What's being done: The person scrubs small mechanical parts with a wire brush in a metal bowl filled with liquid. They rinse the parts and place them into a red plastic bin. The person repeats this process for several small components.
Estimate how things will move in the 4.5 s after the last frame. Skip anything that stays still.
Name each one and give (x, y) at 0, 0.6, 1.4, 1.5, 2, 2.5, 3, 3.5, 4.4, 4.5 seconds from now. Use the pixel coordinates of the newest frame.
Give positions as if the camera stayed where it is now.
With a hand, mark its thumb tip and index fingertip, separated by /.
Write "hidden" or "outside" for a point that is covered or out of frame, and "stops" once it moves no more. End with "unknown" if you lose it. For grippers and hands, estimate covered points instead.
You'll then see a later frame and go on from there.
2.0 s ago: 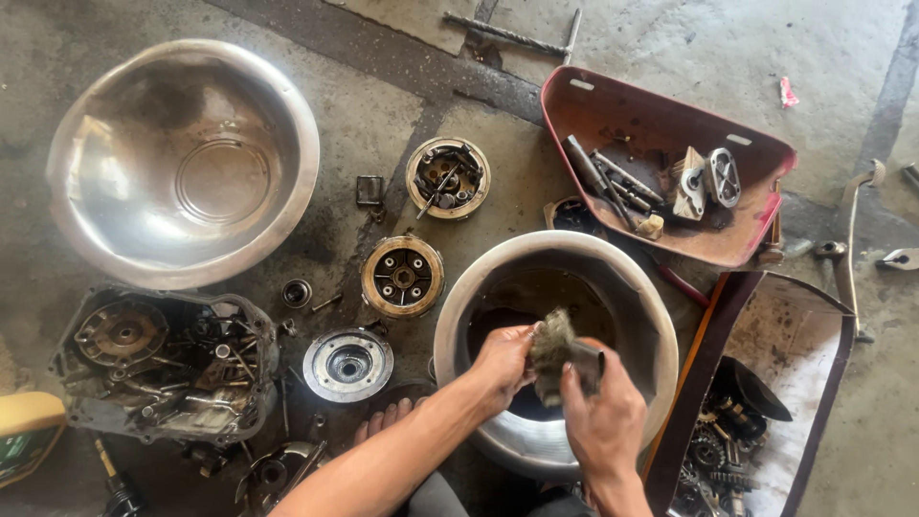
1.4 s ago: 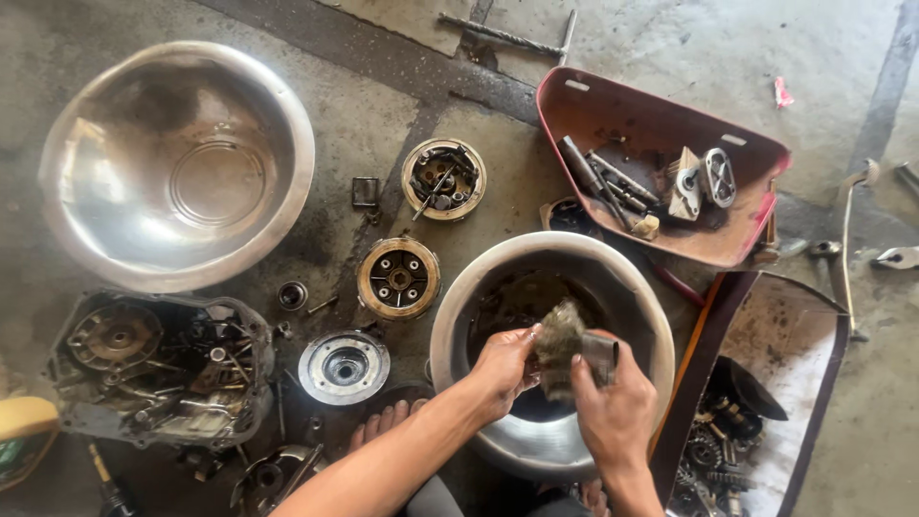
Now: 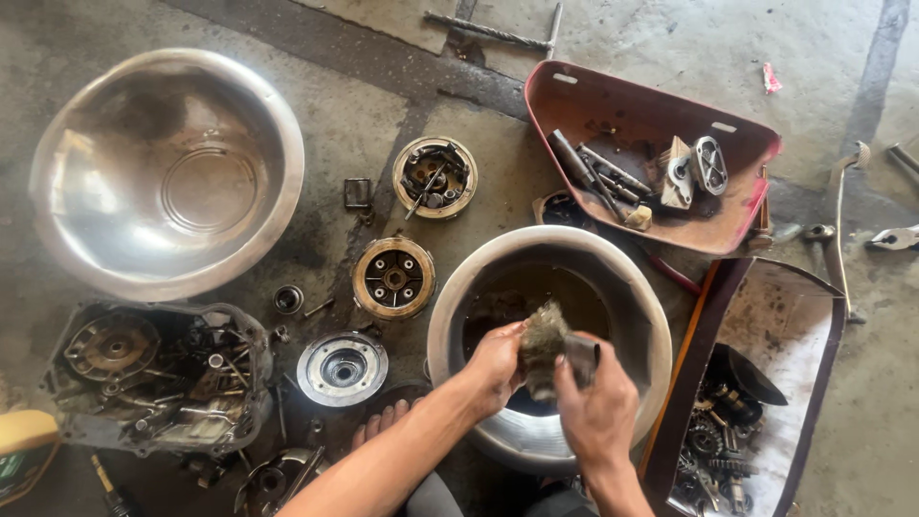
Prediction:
wide bristle brush with metal ferrule: (556, 353) (577, 337) (585, 349) (555, 354) (576, 351) (590, 359) (591, 359) (594, 361) (583, 328) (614, 328)
small ridged metal cylinder: hidden (535, 353) (528, 340) (527, 340) (523, 341) (526, 337) (523, 337) (530, 336) (541, 336) (543, 336)
left hand: (527, 321)/(547, 327) (536, 324)/(551, 335) (528, 311)/(544, 312) (527, 316)/(543, 315) (521, 314)/(536, 316) (528, 303)/(540, 325) (536, 304)/(548, 327) (538, 307)/(550, 322) (551, 313)/(567, 335) (552, 325)/(562, 333)
right hand: (576, 348)/(589, 333) (588, 345)/(600, 337) (592, 354)/(608, 341) (569, 356)/(583, 340) (584, 357)/(596, 353) (600, 366)/(610, 356) (602, 368)/(611, 357) (603, 367)/(613, 358) (597, 329)/(616, 324) (625, 336)/(642, 333)

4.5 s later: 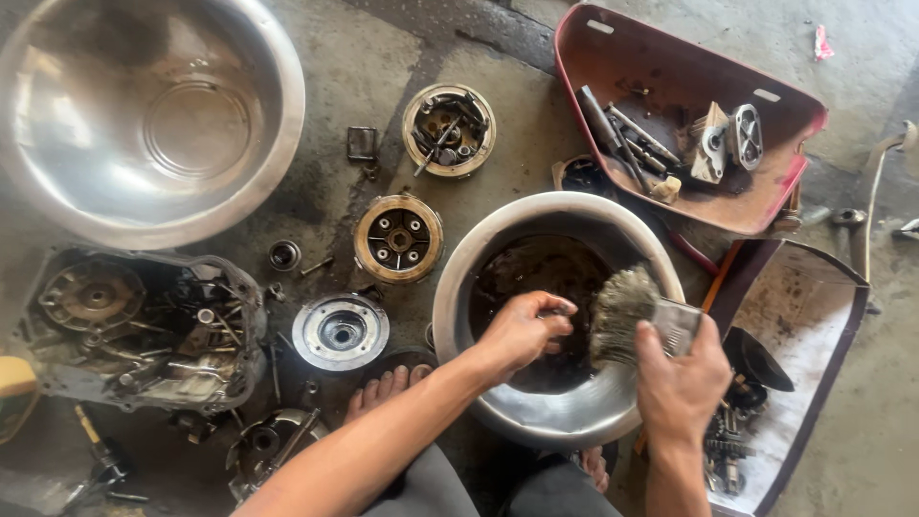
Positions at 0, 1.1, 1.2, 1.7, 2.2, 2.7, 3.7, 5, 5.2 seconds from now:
wide bristle brush with metal ferrule: (642, 317) (537, 382) (537, 382) (537, 382) (537, 382) (520, 373) (550, 365) (621, 343) (621, 340)
small ridged metal cylinder: (553, 314) (590, 332) (595, 350) hidden hidden hidden hidden hidden hidden
left hand: (564, 305)/(573, 312) (572, 338)/(590, 317) (571, 350)/(591, 332) (546, 304)/(539, 281) (542, 311)/(571, 280) (562, 308)/(563, 298) (554, 316)/(559, 314) (570, 287)/(559, 285) (568, 276)/(550, 288)
right hand: (645, 321)/(661, 319) (581, 392)/(594, 352) (600, 375)/(614, 345) (798, 415)/(801, 412) (545, 412)/(551, 365) (518, 404)/(521, 356) (561, 415)/(543, 369) (617, 351)/(639, 322) (623, 357)/(644, 326)

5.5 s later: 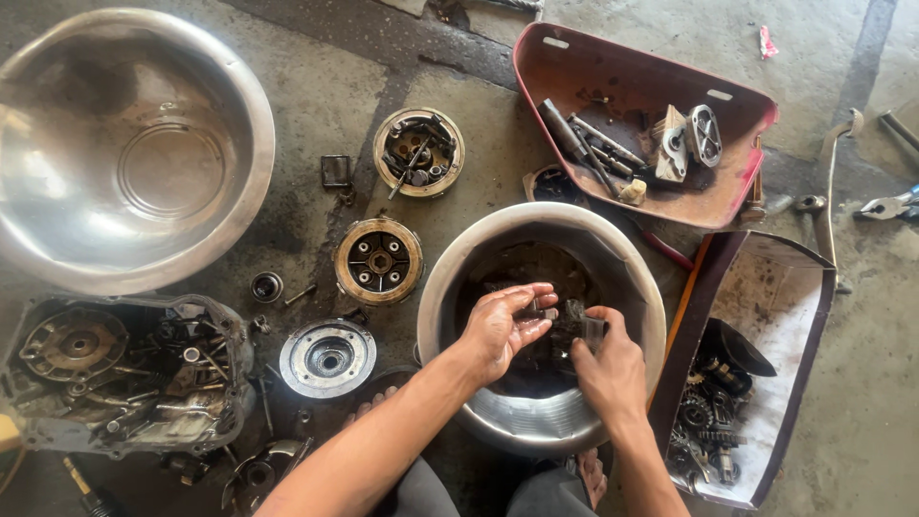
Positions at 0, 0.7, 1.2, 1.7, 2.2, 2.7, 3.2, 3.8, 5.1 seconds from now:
wide bristle brush with metal ferrule: (580, 329) (587, 318) (581, 327) (570, 335) (583, 326) (595, 333) (590, 335) (566, 341) (566, 312)
small dark metal parts: (531, 312) (537, 316) (526, 311) (523, 320) (530, 318) (530, 313) (514, 326) (521, 314) (518, 322)
left hand: (527, 293)/(548, 287) (529, 304)/(541, 294) (527, 285)/(536, 289) (509, 278)/(547, 303) (520, 282)/(552, 304) (551, 323)/(541, 297) (534, 301)/(545, 286) (521, 283)/(545, 287) (490, 273)/(549, 307)
right hand: (586, 338)/(603, 310) (587, 328)/(602, 300) (592, 340)/(604, 311) (579, 329)/(588, 303) (582, 332)/(592, 301) (605, 342)/(619, 315) (599, 343)/(617, 316) (572, 339)/(590, 313) (574, 325)/(590, 298)

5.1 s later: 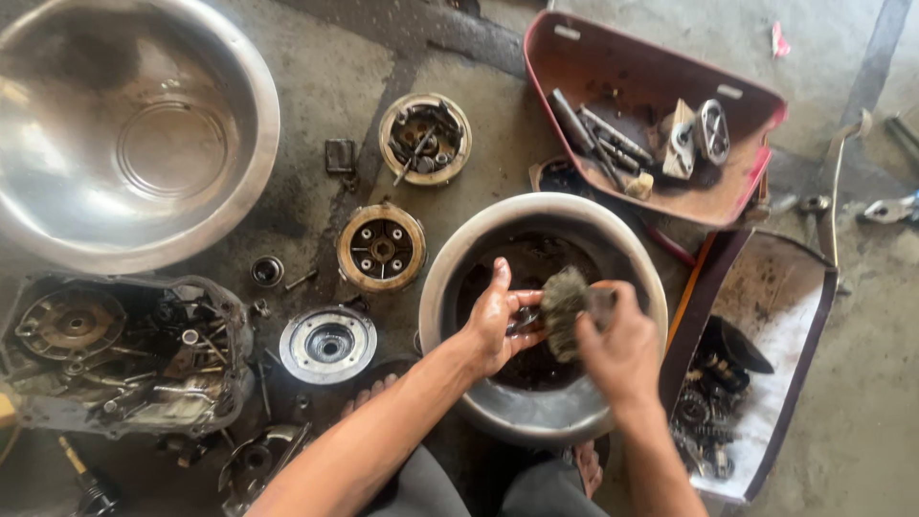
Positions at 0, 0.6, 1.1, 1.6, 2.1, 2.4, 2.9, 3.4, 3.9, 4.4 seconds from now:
wide bristle brush with metal ferrule: (574, 309) (543, 339) (568, 309) (542, 341) (585, 319) (550, 325) (587, 320) (574, 331) (595, 335) (509, 401)
small dark metal parts: (523, 317) (520, 318) (517, 319) (522, 317) (527, 315) (537, 312) (552, 308) (533, 291) (545, 295) hidden
left hand: (496, 268)/(554, 304) (498, 267)/(551, 295) (488, 266)/(549, 298) (494, 266)/(565, 302) (526, 290)/(551, 290) (514, 268)/(553, 294) (546, 299)/(552, 297) (519, 277)/(542, 283) (548, 297)/(554, 290) (572, 294)/(582, 290)
right hand: (580, 322)/(597, 295) (560, 335)/(575, 308) (569, 324)/(581, 300) (560, 328)/(574, 298) (594, 321)/(617, 302) (566, 325)/(585, 302) (594, 322)/(617, 300) (582, 342)/(604, 320) (600, 344)/(625, 324) (515, 440)/(507, 386)

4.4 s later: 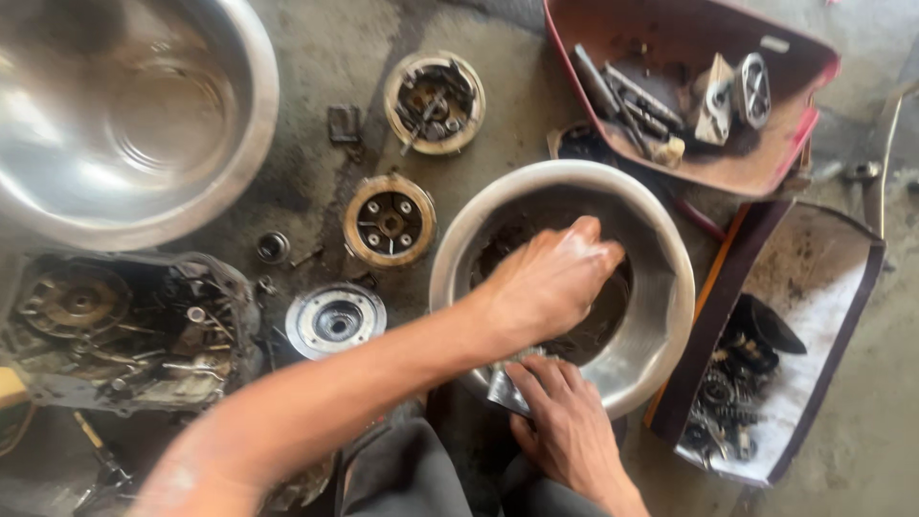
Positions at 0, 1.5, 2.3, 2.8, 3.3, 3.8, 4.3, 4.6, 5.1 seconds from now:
wide bristle brush with metal ferrule: (513, 382) (525, 360) stops
left hand: (584, 270)/(594, 265) (590, 323)/(595, 299) (523, 295)/(529, 269) (524, 296)/(528, 286) (445, 140)/(446, 125) (428, 93)/(428, 100) (445, 86)/(440, 76) (428, 146)/(431, 115) (433, 120)/(429, 115)
right hand: (520, 421)/(512, 366) (604, 334)/(613, 318) (744, 385)/(766, 378) (617, 376)/(628, 354) (611, 371)/(623, 346) (607, 372)/(616, 343) stops

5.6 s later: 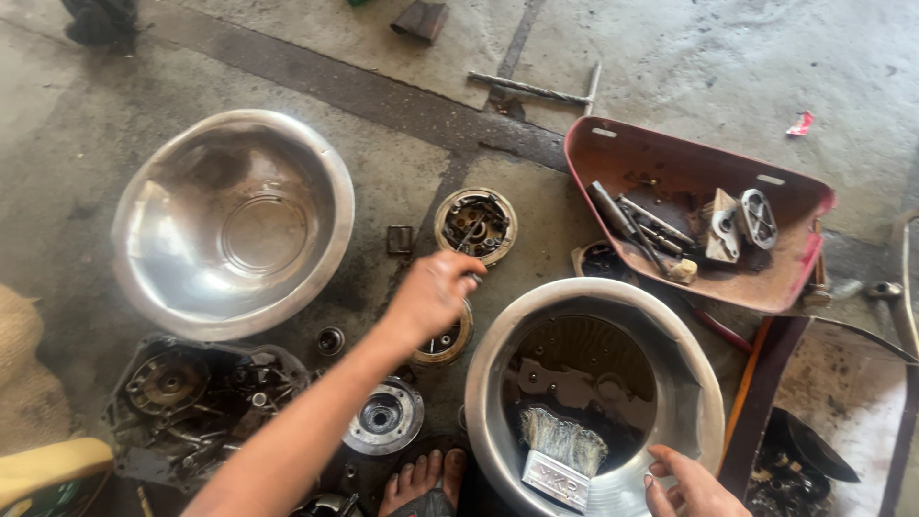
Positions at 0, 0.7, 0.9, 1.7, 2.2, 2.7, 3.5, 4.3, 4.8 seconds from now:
short dark bolt: (475, 276) (487, 301) stops
thin metal rod: (468, 238) hidden hidden hidden (461, 229) (436, 249) hidden (444, 245) (444, 245)
left hand: (471, 281)/(481, 270) (478, 249)/(458, 232) (473, 236)/(459, 233) (459, 233)/(457, 248) (469, 252)/(452, 236) (484, 283)/(482, 275) (476, 258)/(472, 249) (453, 219)/(451, 209) (439, 218)/(441, 205)
right hand: (647, 477)/(655, 451) (648, 475)/(656, 449) (650, 477)/(659, 451) (658, 481)/(668, 455) (684, 444)/(736, 401) (697, 432)/(732, 394) (695, 431)/(726, 394) (680, 446)/(710, 405) (682, 447)/(711, 406)

